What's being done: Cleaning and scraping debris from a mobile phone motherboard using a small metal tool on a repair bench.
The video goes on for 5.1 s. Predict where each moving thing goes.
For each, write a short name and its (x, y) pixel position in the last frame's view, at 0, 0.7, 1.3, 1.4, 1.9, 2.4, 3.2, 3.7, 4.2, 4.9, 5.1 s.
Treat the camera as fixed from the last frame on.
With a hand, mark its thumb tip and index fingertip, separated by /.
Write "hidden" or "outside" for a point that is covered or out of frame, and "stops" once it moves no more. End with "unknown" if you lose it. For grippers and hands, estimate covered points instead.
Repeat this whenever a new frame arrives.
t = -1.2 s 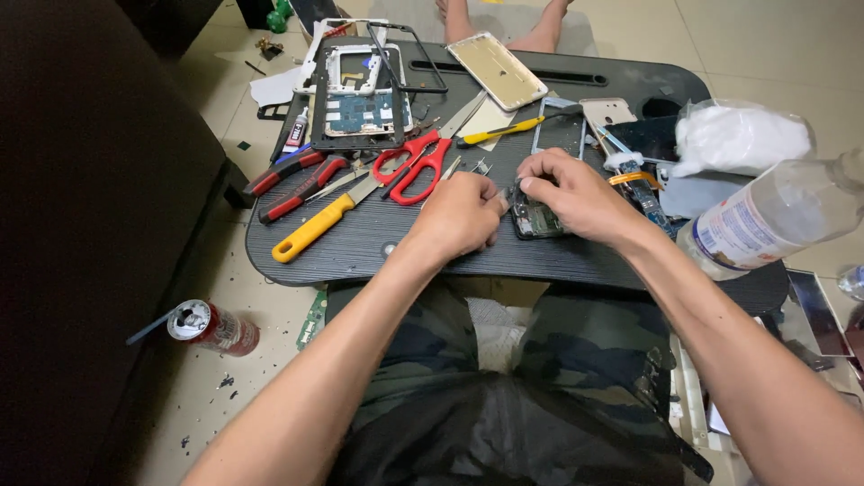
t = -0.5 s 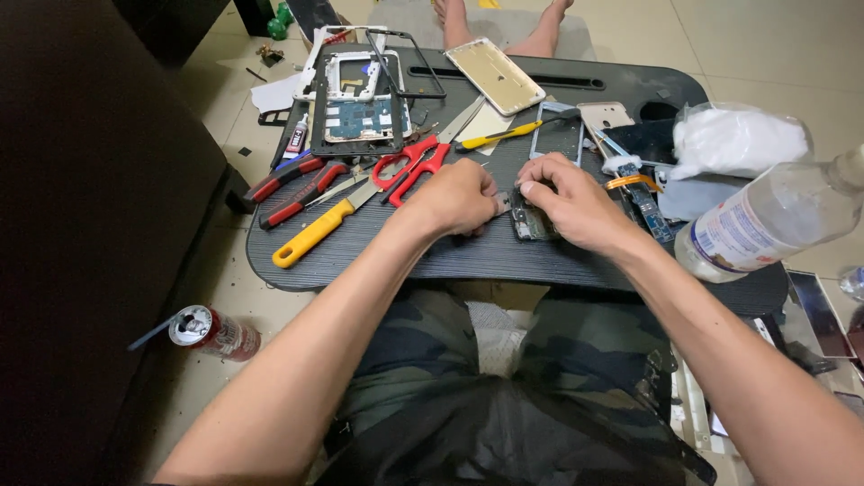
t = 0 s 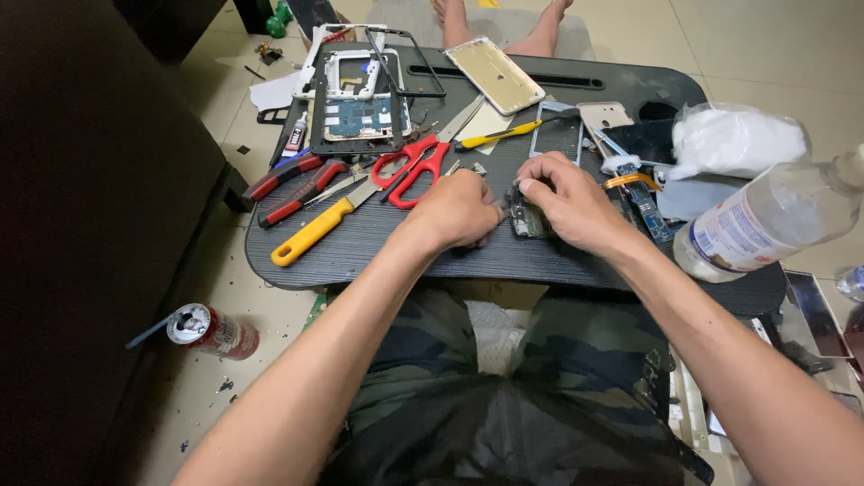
razor blade: (502, 208) (509, 197) (504, 198) (503, 200) (497, 215) (490, 230) stops
opened black phone with green motherboard: (531, 216) (545, 202) (539, 211) (538, 211) (528, 221) (529, 219) (529, 222) (528, 222) (530, 222) stops
curved metal tweezers: hidden (449, 190) (449, 190) (449, 190) (449, 190) (449, 190) (474, 219) (484, 213) (486, 212) (490, 217) (493, 217)
left hand: (490, 215)/(490, 229) (507, 207)/(511, 212) (501, 205)/(503, 207) (500, 210)/(502, 210) (489, 206)/(481, 199) (438, 201)/(433, 185) (476, 223)/(469, 222) (477, 216)/(476, 220) (478, 217)/(478, 219) (485, 214)/(479, 222) (486, 219)/(482, 225)
right hand: (523, 185)/(524, 195) (540, 167)/(533, 172) (533, 177)/(527, 183) (534, 178)/(529, 186) (523, 190)/(523, 195) (526, 185)/(524, 191) (520, 190)/(523, 201) (520, 190)/(521, 198) (521, 190)/(522, 199) (520, 196)/(519, 199) (530, 192)/(523, 182)

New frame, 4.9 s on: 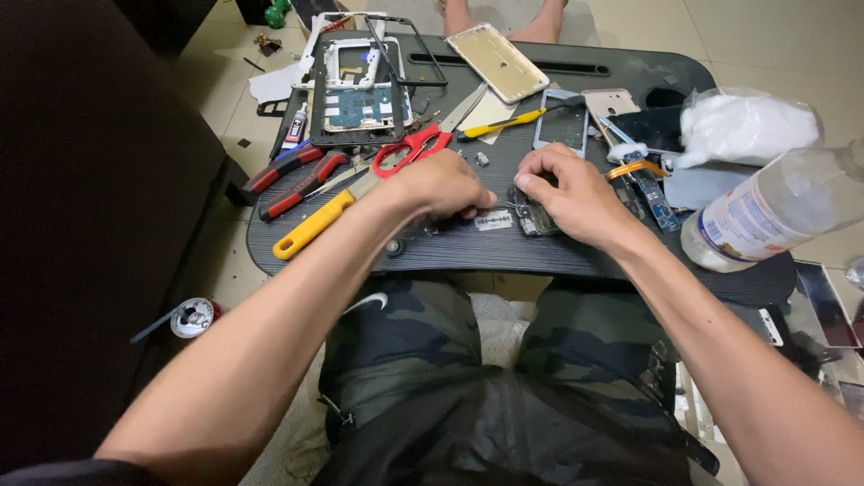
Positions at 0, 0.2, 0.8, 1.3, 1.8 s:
right hand: (524, 183)/(523, 187) (533, 179)/(526, 170) (529, 230)/(547, 178) (526, 234)/(545, 178) (543, 210)/(552, 177)

